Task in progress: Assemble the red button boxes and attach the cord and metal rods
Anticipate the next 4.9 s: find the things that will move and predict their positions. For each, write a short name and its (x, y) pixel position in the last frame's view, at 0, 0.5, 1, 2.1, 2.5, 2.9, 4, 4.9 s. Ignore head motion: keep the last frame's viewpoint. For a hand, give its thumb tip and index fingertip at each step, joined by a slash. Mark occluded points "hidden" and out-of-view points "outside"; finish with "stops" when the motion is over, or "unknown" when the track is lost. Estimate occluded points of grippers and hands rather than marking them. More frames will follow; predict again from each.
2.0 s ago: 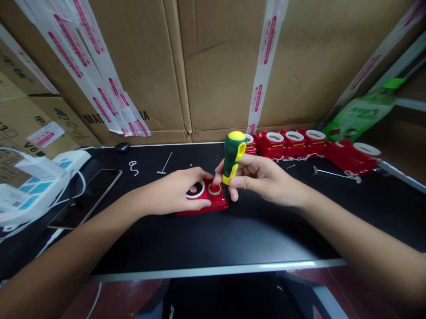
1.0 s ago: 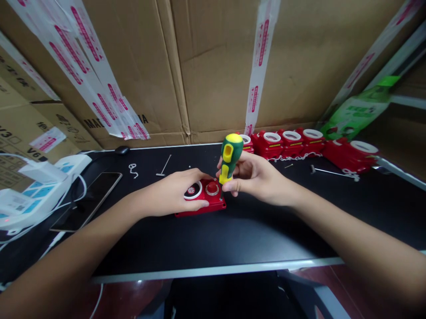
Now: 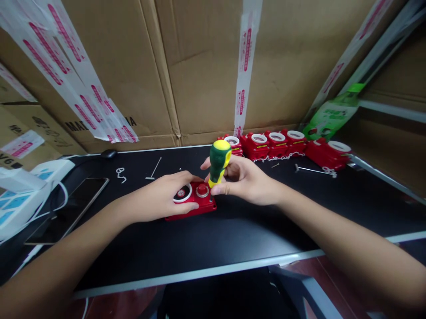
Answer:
red button box: (192, 199) (191, 200) (191, 199) (213, 198) stops
green and yellow screwdriver: (218, 169) (215, 171) (215, 169) (233, 140) (232, 171) (213, 164) stops
white cord: (121, 175) (121, 175) (121, 175) (120, 175) (141, 167) (183, 196) (132, 170) hidden
left hand: (198, 206)/(204, 186) (197, 206)/(202, 189) (200, 204)/(205, 184) (119, 179)/(131, 174) (142, 171)/(143, 170) (194, 182)/(190, 182) (150, 140)/(150, 147) (193, 173)/(200, 175)
right hand: (209, 198)/(204, 174) (215, 196)/(205, 188) (207, 194)/(215, 182) (231, 146)/(236, 152) (229, 157)/(236, 159) (214, 173)/(212, 166) (182, 171)/(176, 169) (206, 167)/(214, 163)

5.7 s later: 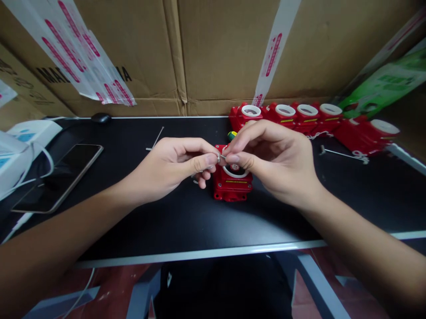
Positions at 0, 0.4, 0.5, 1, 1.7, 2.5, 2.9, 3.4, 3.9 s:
white cord: (196, 180) (194, 184) (193, 185) (194, 181) (209, 177) stops
small silver screw: (222, 157) (221, 161) (220, 162) (226, 151) (228, 152) (233, 154) (232, 155) stops
left hand: (221, 160)/(221, 168) (220, 162)/(216, 175) (219, 163)/(214, 176) (220, 156)/(218, 157) (220, 154)/(217, 158) (224, 154)/(218, 163) (225, 157)/(219, 164) stops
right hand: (225, 160)/(234, 153) (223, 165)/(229, 155) (223, 166)/(228, 156) (231, 154)/(236, 149) (228, 163)/(234, 154) (234, 168)/(235, 160) (232, 165)/(242, 159) (227, 170)/(238, 161) (230, 170)/(237, 159)

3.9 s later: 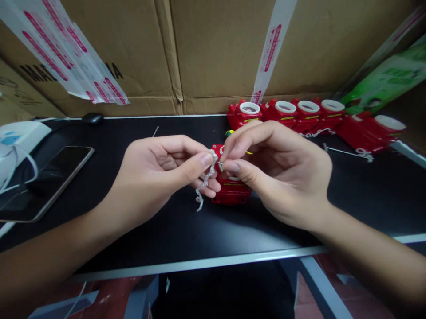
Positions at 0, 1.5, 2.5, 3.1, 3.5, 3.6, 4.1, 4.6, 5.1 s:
left hand: (219, 158)/(216, 168) (220, 160)/(217, 169) (219, 157)/(214, 164) (218, 156)/(214, 165) (224, 165)/(217, 163) (225, 166)/(217, 164) (218, 162)/(216, 167) stops
right hand: (224, 174)/(233, 162) (219, 169)/(229, 162) (218, 167)/(232, 158) (219, 163)/(230, 154) (218, 166)/(229, 157) (219, 166)/(229, 158) (219, 162)/(229, 157) stops

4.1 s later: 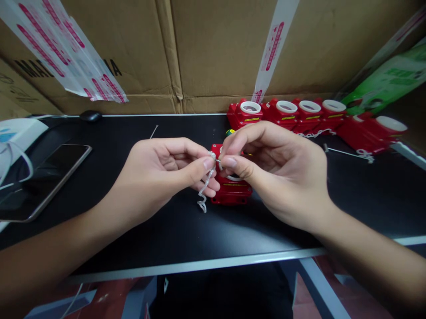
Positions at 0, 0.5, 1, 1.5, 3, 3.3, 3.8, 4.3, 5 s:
green and yellow screwdriver: (230, 133) (230, 133) (230, 133) (230, 133) (242, 144) (294, 93) (339, 131) (329, 136) (325, 140)
white cord: (206, 185) (205, 185) (207, 184) (209, 191) (218, 188) (218, 182) (222, 185) (221, 186) (218, 182)
small silver screw: (218, 160) (219, 159) (219, 162) (218, 175) (216, 163) (213, 160) (218, 169) (218, 169) (214, 161)
left hand: (219, 162)/(217, 167) (219, 161)/(219, 163) (220, 163)/(219, 164) (222, 180)/(213, 175) (219, 170)/(211, 170) (218, 165)/(211, 167) (226, 174)/(218, 172) (223, 175)/(218, 173) (219, 168)/(212, 167)
right hand: (220, 162)/(230, 157) (222, 162)/(232, 156) (221, 163)/(230, 156) (226, 182)/(228, 166) (247, 153)/(252, 155) (274, 121)/(278, 120) unknown

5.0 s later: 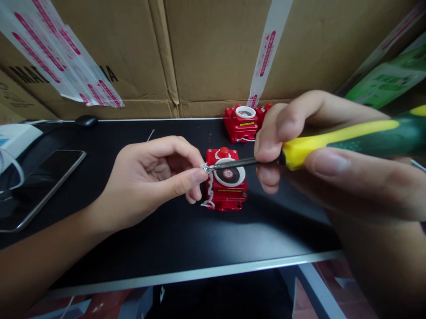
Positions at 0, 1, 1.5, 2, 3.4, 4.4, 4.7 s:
red button box: (226, 180) (226, 180) (226, 180) (226, 180) (217, 188) (166, 121) (170, 124)
green and yellow screwdriver: (310, 150) (282, 132) (267, 128) (265, 131) (303, 108) (296, 103) (294, 104)
white cord: (210, 189) (196, 176) (193, 173) hidden (257, 149) (219, 155) (209, 159)
small silver screw: (206, 167) (201, 156) (194, 150) hidden (280, 122) (216, 130) (214, 131)
left hand: (211, 175)/(204, 173) (196, 161)/(200, 158) (193, 155)/(195, 156) unknown

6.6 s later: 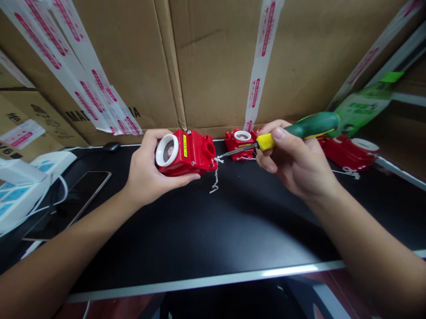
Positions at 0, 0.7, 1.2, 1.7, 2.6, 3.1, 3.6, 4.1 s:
red button box: (186, 153) (185, 152) (181, 151) (182, 153) (173, 151) (176, 151) (178, 153) (174, 150)
green and yellow screwdriver: (272, 140) (270, 140) (256, 145) (247, 154) (241, 149) (243, 148) (245, 151) (242, 153)
white cord: (216, 176) (218, 175) (209, 166) (207, 168) (200, 163) (205, 166) stops
small silver screw: (217, 159) (215, 158) (210, 155) (207, 156) (200, 153) (202, 155) (205, 156) (202, 153)
left hand: (199, 177)/(174, 140) (197, 175)/(173, 139) (192, 167)/(175, 136) (189, 164)/(177, 137) (180, 164)/(170, 133) stops
right hand: (272, 126)/(267, 139) (265, 136)/(260, 138) (260, 153)/(262, 139) (254, 138)/(258, 152) (251, 149)/(256, 152) (253, 149)/(258, 150) (256, 136)/(263, 156) (247, 154)/(252, 150)

